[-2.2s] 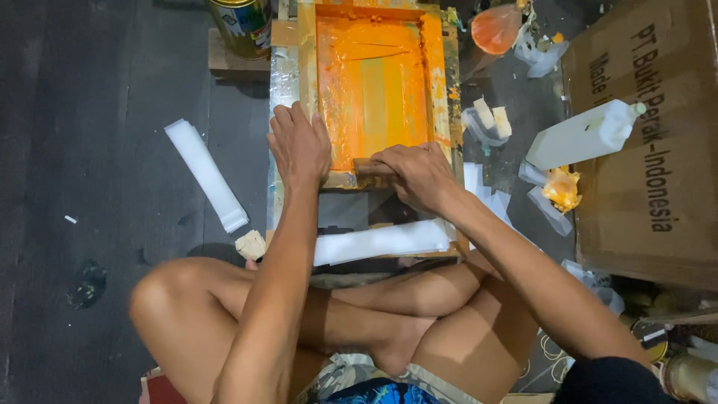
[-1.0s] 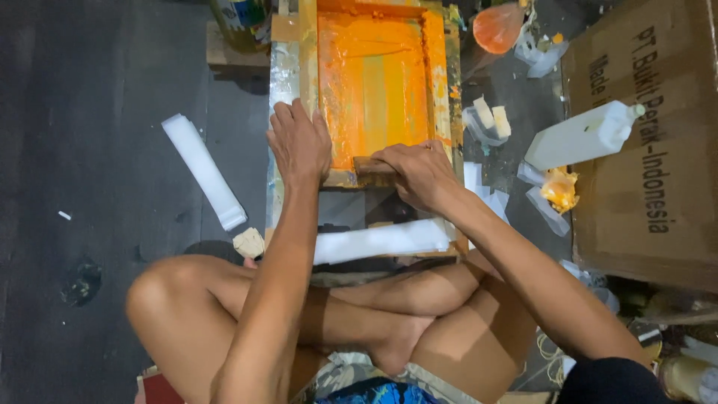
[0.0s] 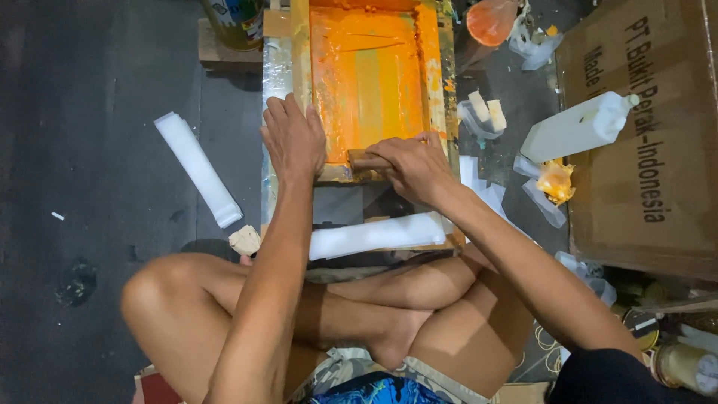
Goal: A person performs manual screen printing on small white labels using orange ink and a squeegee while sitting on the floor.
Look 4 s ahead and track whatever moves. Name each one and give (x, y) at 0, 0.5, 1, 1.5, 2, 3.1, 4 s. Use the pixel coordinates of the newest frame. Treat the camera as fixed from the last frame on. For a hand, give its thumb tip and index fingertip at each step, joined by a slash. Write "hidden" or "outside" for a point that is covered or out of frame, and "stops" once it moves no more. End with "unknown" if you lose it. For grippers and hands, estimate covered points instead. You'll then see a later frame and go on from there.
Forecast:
wooden squeegee: (377, 162) (371, 66) (375, 148) (377, 138) (372, 106) (374, 95) (439, 122)
right hand: (381, 164)/(369, 160) (369, 72)/(358, 63) (381, 152)/(370, 145) (386, 146)/(368, 139) (369, 114)/(363, 104) (372, 104)/(363, 92) (431, 130)/(448, 118)

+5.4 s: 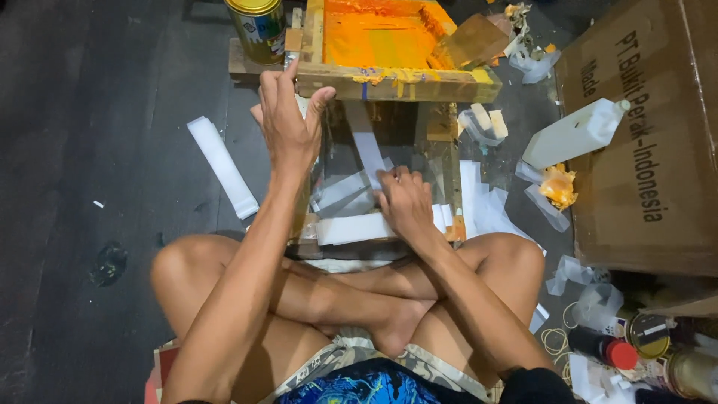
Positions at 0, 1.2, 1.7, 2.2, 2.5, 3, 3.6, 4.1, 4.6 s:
wooden screen frame with orange ink: (387, 43) (368, 90) stops
white label strip: (366, 144) (237, 148) (236, 159) (227, 158) hidden hidden hidden hidden hidden
left hand: (333, 88)/(298, 59) (237, 154)/(244, 157) (219, 160)/(225, 159) (216, 172)/(221, 177) (205, 153)/(201, 151) (360, 232)/(358, 207) (364, 236)/(371, 206) (357, 220)/(362, 217) (359, 227)/(349, 206)
right hand: (379, 192)/(380, 172) (257, 194)/(247, 182) (247, 163)/(248, 156) (251, 173)/(248, 171) (233, 159)/(229, 153) (413, 212)/(419, 193) (403, 222)/(418, 197) (418, 223)/(414, 216) (425, 227)/(423, 198)

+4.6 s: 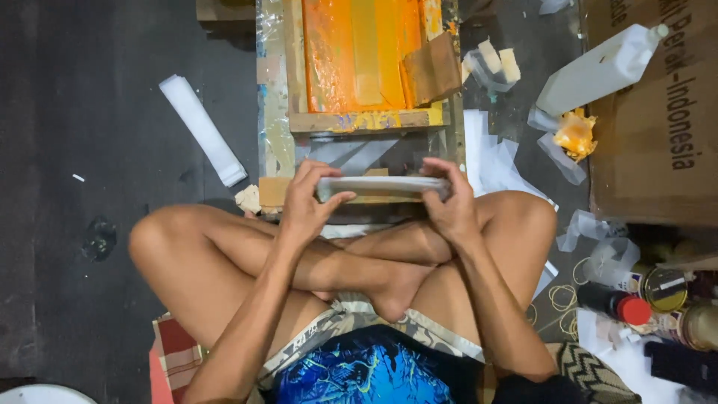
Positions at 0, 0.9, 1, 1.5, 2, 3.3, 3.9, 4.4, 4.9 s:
wooden screen frame with orange ink: (365, 47) (365, 47) (365, 47) (365, 47) (366, 27) outside outside outside outside
white label strip: hidden hidden hidden (386, 161) (403, 159) (371, 82) (373, 81) (374, 82) (374, 96)
left hand: (354, 196)/(342, 173) (349, 194)/(346, 175) (352, 189)/(342, 183) (360, 155)/(356, 155) (316, 133)/(299, 117) (302, 15)/outside (305, 17)/outside (304, 16)/outside (310, 48)/(279, 27)
right hand: (427, 194)/(425, 162) (414, 183)/(418, 164) (413, 183)/(418, 166) (427, 171)/(428, 170) (472, 172)/(456, 162) (370, 148)/(372, 131) (371, 149)/(375, 128) (369, 151)/(373, 126) (384, 157)/(380, 142)

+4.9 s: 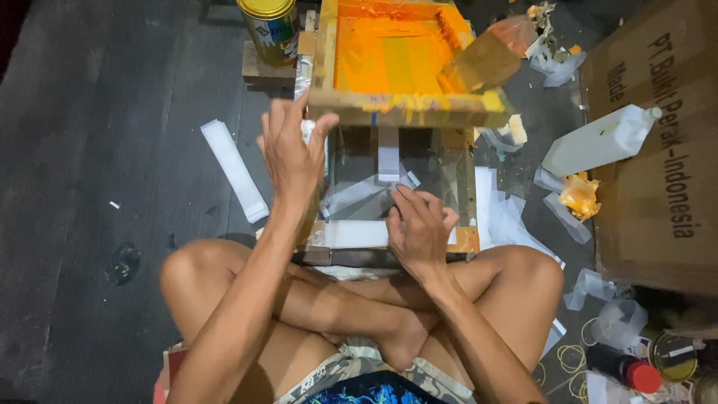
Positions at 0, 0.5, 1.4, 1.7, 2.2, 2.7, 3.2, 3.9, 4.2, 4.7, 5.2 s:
wooden squeegee: (484, 64) (484, 64) (390, 26) (379, 42) (377, 121) (371, 58) (369, 50) (373, 79) (369, 33) (363, 103) (377, 89)
wooden screen frame with orange ink: (395, 59) (382, 97) (390, 98) stops
left hand: (338, 114)/(311, 93) (336, 185)/(316, 165) (340, 92)/(327, 93) (338, 96)/(326, 96) (339, 97)/(326, 95) (338, 90)/(324, 89) stops
right hand: (395, 208)/(391, 194) (394, 217)/(391, 200) (391, 73)/(392, 63) (392, 93)/(389, 92) (409, 171)/(397, 167) (400, 102)/(385, 95) (400, 95)/(396, 89) (404, 130)/(392, 130) (399, 85)/(383, 72) (401, 155)/(390, 151) (408, 136)/(387, 126)

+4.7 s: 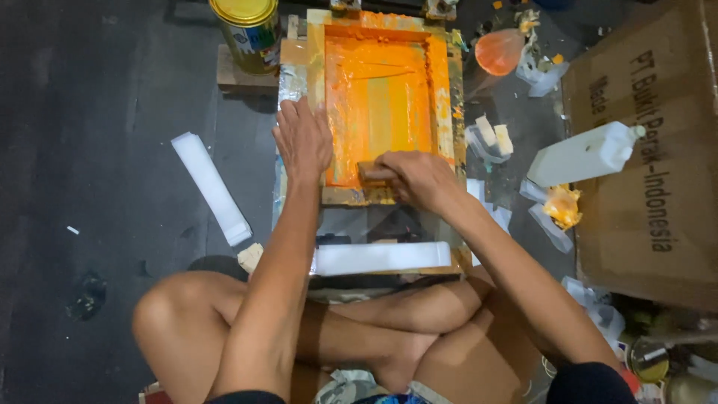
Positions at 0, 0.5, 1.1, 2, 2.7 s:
wooden squeegee: (384, 173) (387, 144) (387, 138) (386, 107) (395, 192)
right hand: (398, 178)/(387, 174) (404, 154)/(380, 142) (399, 143)/(380, 137) (397, 123)/(385, 114) (404, 198)/(386, 188)

